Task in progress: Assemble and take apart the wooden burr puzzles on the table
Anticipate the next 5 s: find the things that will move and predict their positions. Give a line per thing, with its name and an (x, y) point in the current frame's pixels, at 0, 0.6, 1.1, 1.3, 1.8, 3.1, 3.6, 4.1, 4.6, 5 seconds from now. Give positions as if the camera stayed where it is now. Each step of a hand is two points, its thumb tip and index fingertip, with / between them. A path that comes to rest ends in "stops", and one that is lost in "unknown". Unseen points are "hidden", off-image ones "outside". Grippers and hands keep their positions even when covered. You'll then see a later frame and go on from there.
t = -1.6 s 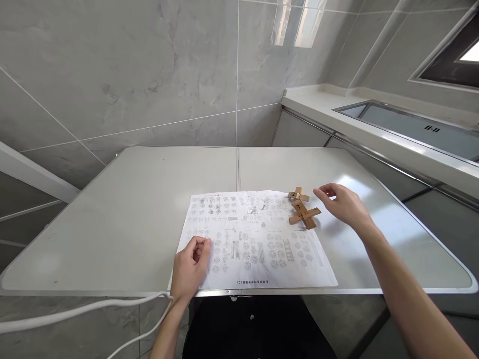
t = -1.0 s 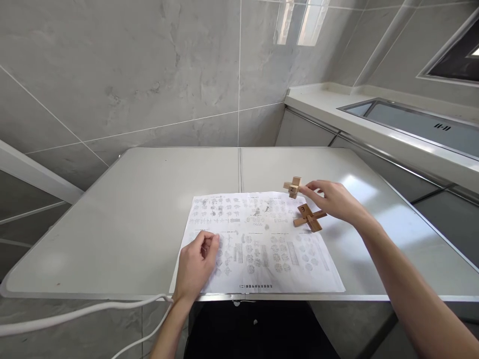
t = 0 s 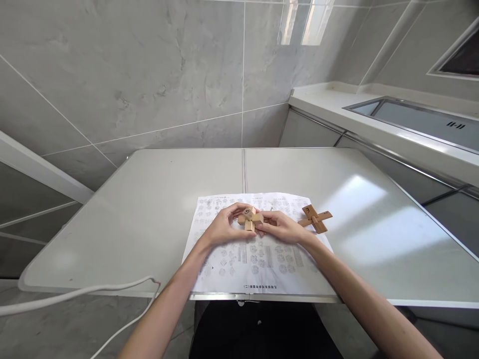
small light wooden burr puzzle: (250, 218) (249, 214) (247, 207) (247, 206) (233, 205) (238, 210) (239, 215) (223, 206) (202, 203) (208, 202)
left hand: (258, 238)/(256, 213) (260, 228)/(252, 208) (248, 217)/(238, 201) (250, 217)/(245, 206) (232, 204)/(228, 209) (246, 219)/(240, 202) (250, 223)/(251, 204) (231, 206)/(227, 195) (232, 206)/(232, 195) (239, 212)/(243, 211)
right hand: (254, 226)/(252, 231) (256, 216)/(254, 212) (259, 211)/(257, 207) (258, 210)/(257, 207) (254, 213)/(255, 212) (254, 216)/(255, 215) (255, 217)/(245, 215) (256, 217)/(249, 216) (254, 215)/(253, 218) (301, 188)/(285, 201)

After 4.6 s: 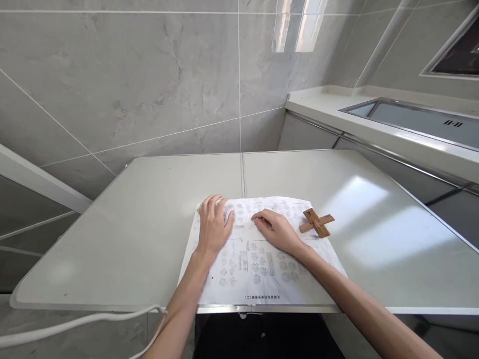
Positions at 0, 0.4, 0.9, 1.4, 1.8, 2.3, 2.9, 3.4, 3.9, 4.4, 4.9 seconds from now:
brown flat wooden cross puzzle: (317, 222) (317, 222) (317, 222) (322, 219) (310, 207) (309, 203) (274, 203) (259, 220) (248, 214) stops
left hand: (231, 212)/(231, 200) (239, 218)/(243, 217) (239, 219)/(244, 219) (240, 218)/(245, 219) (240, 218)/(245, 220) (240, 218)/(245, 220) (248, 216)/(248, 217) (261, 234)/(262, 212) (256, 227)/(245, 202) (259, 230)/(245, 203) (258, 225)/(244, 203)
right hand: (254, 220)/(254, 224) (301, 192)/(286, 206) (315, 195)/(297, 206) (301, 199)/(295, 206) (293, 205)/(291, 205) (301, 200)/(298, 203) (269, 221)/(272, 227) (260, 243)/(263, 249) (254, 222)/(255, 229) stops

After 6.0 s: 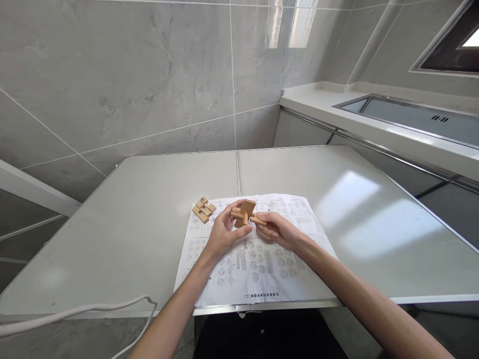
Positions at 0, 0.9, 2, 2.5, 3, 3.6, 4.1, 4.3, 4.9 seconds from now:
brown flat wooden cross puzzle: (246, 214) (250, 207) (253, 209) (253, 211) (252, 219) (257, 216) (260, 216) (260, 216) (267, 200)
flat notched wooden slat: hidden (241, 211) (233, 219) stops
flat slotted wooden slat: hidden (253, 201) (251, 209) (250, 212) (248, 220) (245, 217) (246, 219) (246, 220) (232, 212)
left hand: (253, 227)/(248, 202) (248, 215)/(248, 215) (240, 216)/(240, 219) (234, 206)/(238, 204) (261, 239)/(248, 200) (258, 232)/(247, 205) (259, 234)/(249, 204) (258, 235)/(249, 204) (248, 221)/(229, 195)
right hand: (257, 216)/(268, 228) (262, 208)/(273, 223) (263, 209)/(273, 226) (263, 212)/(274, 226) (262, 217)/(275, 230) (267, 212)/(284, 222) (268, 212)/(284, 222) (268, 213)/(284, 222) (276, 202)/(289, 217)

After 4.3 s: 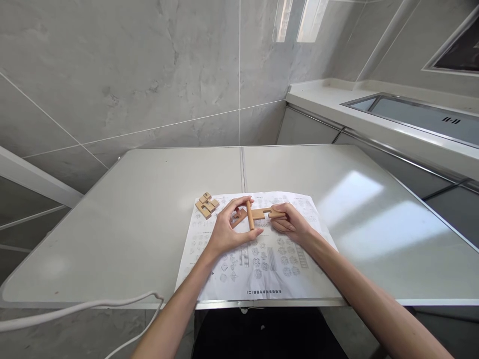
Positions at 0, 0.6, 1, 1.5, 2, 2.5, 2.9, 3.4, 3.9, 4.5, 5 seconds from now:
brown flat wooden cross puzzle: (264, 212) (271, 196) (268, 194) (266, 195) (265, 196) (264, 200) (251, 206) (249, 223) (246, 219) (241, 218) (233, 208)
flat notched wooden slat: (237, 217) (237, 217) (237, 217) (237, 217) (237, 217) (227, 217) (221, 217) (216, 217) hidden hidden (216, 210)
flat slotted wooden slat: (250, 215) (236, 208) (247, 223) (249, 224) (247, 223) (244, 223) (233, 211) hidden hidden (234, 212) (225, 210)
left hand: (262, 231)/(254, 200) (251, 217)/(233, 190) (263, 234)/(252, 220) (259, 223)/(245, 228) (249, 215)/(240, 225) (255, 222)/(243, 214) (240, 210)/(236, 203) (256, 226)/(253, 221) (249, 219)/(243, 218) (243, 219)/(239, 214) (244, 220)/(246, 226)
right hand: (272, 209)/(289, 220) (280, 199)/(294, 214) (276, 196)/(284, 212) (274, 198)/(285, 215) (273, 199)/(285, 218) (271, 201)/(283, 219) (261, 207)/(268, 220) (256, 216)/(257, 221) (260, 213)/(257, 212) (260, 215)/(256, 216) (259, 215)/(257, 217)

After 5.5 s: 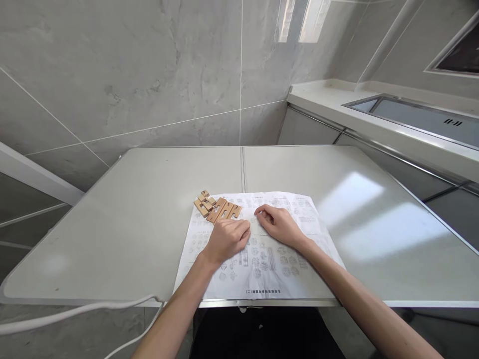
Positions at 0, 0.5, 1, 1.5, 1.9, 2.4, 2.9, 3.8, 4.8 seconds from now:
left hand: (242, 226)/(241, 241) (242, 226)/(241, 240) (244, 226)/(241, 240) (245, 228)/(244, 242) (245, 229)/(244, 242) (247, 229)/(245, 242) (251, 229)/(249, 243) (220, 203)/(207, 188) (217, 198)/(203, 183)

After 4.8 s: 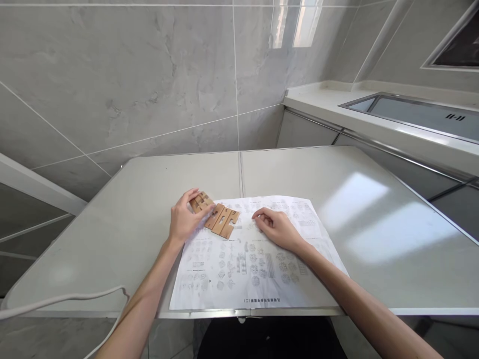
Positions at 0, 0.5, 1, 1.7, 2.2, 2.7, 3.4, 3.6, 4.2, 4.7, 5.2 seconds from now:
small light wooden burr puzzle: (201, 203) (264, 215) (250, 204) (262, 211) (260, 208) (268, 215) (259, 208) (258, 208) (261, 209) (263, 214) (264, 213)
small notched wooden block: hidden hidden (276, 206) (281, 200) (277, 204) (275, 215) (269, 195) (270, 191) (266, 209) stops
left hand: (214, 204)/(200, 190) (277, 230)/(271, 198) (263, 215)/(252, 190) (273, 223)/(264, 203) (269, 219)/(261, 199) (279, 233)/(274, 207) (270, 219)/(262, 199) (270, 217)/(261, 199) (271, 221)/(262, 201) (277, 229)/(267, 202) (277, 229)/(266, 200)
right hand: (256, 218)/(254, 222) (263, 204)/(252, 210) (273, 195)/(264, 198) (282, 189)/(275, 199) (276, 192)/(269, 209) (269, 197)/(259, 214) (273, 198)/(270, 199) (278, 194)/(273, 200) (274, 200)/(277, 209) (269, 204)/(278, 215) (269, 202)/(276, 217)

